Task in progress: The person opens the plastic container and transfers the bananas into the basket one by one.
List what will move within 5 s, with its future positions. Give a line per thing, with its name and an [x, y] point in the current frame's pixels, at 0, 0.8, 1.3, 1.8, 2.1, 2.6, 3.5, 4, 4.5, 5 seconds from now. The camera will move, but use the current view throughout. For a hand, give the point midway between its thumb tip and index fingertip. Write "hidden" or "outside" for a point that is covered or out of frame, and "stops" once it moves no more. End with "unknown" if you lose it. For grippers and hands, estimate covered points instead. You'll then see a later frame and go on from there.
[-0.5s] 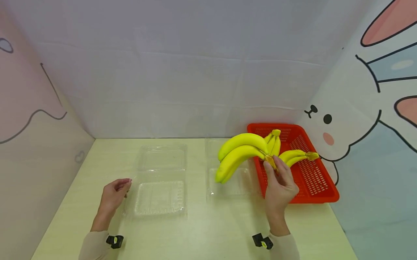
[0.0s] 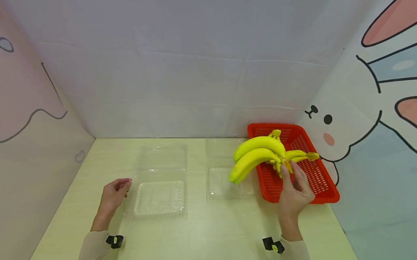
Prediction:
large yellow banana bunch: [255, 155] [279, 158] [291, 161] [300, 166] [304, 172] [307, 177] [292, 184] stops
right hand: [287, 166] [311, 172] [324, 176] [332, 182] [337, 185] [337, 188] [319, 187] [316, 188] [316, 186] [312, 183]

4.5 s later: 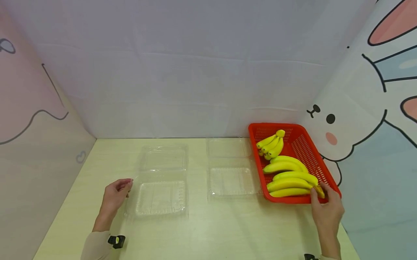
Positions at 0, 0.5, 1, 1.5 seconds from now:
right hand: [317, 186] [314, 182] [306, 181] [298, 179]

